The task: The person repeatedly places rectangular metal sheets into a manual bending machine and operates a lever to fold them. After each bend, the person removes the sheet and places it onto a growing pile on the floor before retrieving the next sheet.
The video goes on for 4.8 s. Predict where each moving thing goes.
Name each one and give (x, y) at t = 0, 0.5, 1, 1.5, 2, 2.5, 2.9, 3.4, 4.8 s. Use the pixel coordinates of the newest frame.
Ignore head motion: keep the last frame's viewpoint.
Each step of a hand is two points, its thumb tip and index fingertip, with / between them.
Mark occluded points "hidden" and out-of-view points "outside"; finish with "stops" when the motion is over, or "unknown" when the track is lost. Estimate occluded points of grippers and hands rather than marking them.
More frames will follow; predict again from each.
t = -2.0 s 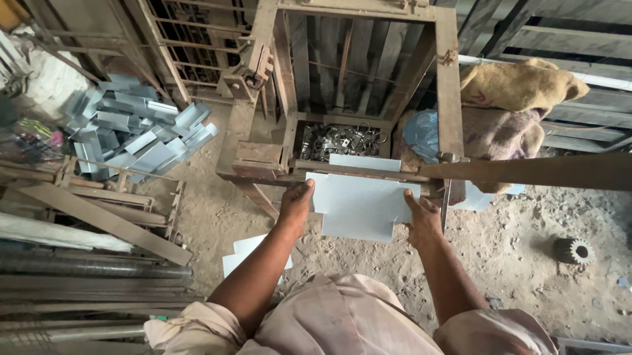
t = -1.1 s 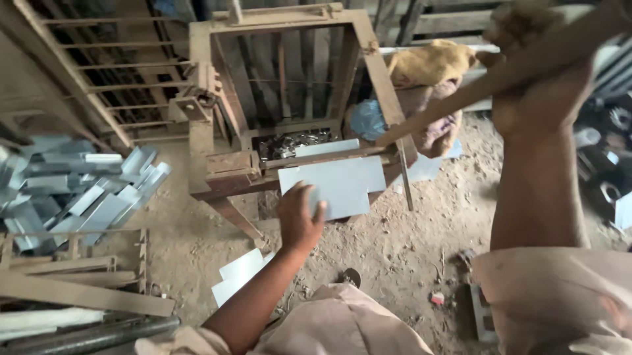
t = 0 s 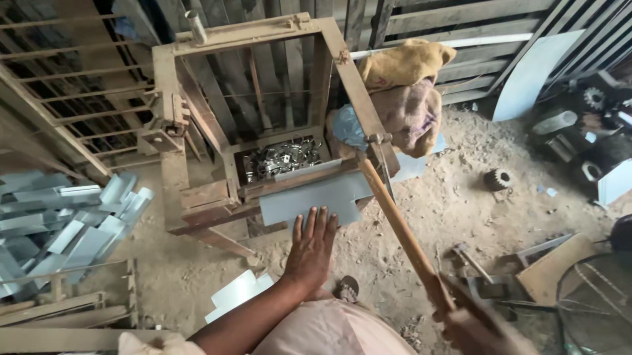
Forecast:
notched metal sheet: (314, 197) (329, 162) (326, 162) (327, 184) (298, 205) (295, 198) (319, 229) (331, 216) (325, 202)
long bending machine lever: (407, 240) (389, 56) (377, 71) stops
left hand: (327, 251)/(332, 214) (348, 158)/(332, 142) (346, 149)/(331, 142) (335, 178)/(311, 160) (283, 249)/(268, 229) (297, 240)/(286, 228) (268, 241)/(272, 242) (278, 218)/(279, 220) (275, 210)/(281, 215)
right hand: (455, 300)/(454, 274) (391, 37)/(398, 24) (388, 126)/(397, 121) (357, 195)/(363, 189) (309, 250)/(297, 242) (354, 228)/(355, 211) (376, 204)/(365, 209) (385, 219)/(380, 220) (367, 186)/(366, 189)

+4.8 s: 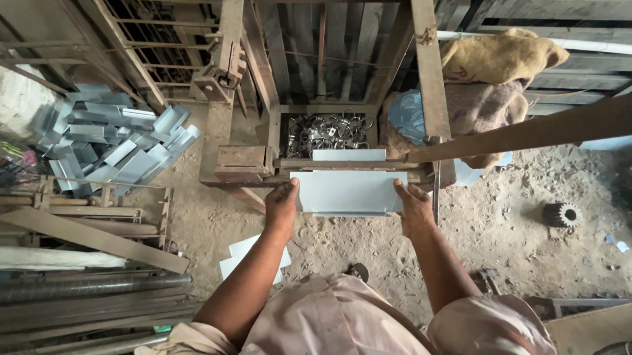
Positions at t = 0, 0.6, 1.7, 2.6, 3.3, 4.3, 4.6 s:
notched metal sheet: (349, 187) (347, 190) (340, 185) (357, 151) (350, 184) (311, 192) (229, 251)
long bending machine lever: (528, 133) (528, 133) (435, 269) (493, 61) (441, 91) stops
left hand: (295, 182)/(300, 188) (294, 181)/(298, 190) (356, 216)/(353, 188) (388, 128)/(370, 126) (380, 164)/(364, 171) (289, 216)/(288, 194) (229, 262)/(225, 252)
right hand: (398, 182)/(396, 184) (396, 184)/(394, 187) outside/(465, 340) (511, 96)/(559, 49) (376, 235)/(377, 221) (331, 210)/(328, 201) (303, 106)/(311, 105)

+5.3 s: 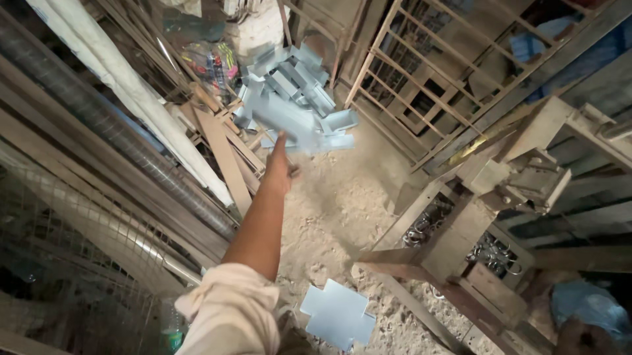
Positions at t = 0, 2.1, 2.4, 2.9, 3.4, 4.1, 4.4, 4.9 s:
notched metal sheet: (337, 314) (331, 328) outside outside outside outside outside outside
left hand: (286, 143)/(292, 153) (313, 329)/(308, 327) outside outside outside outside outside outside

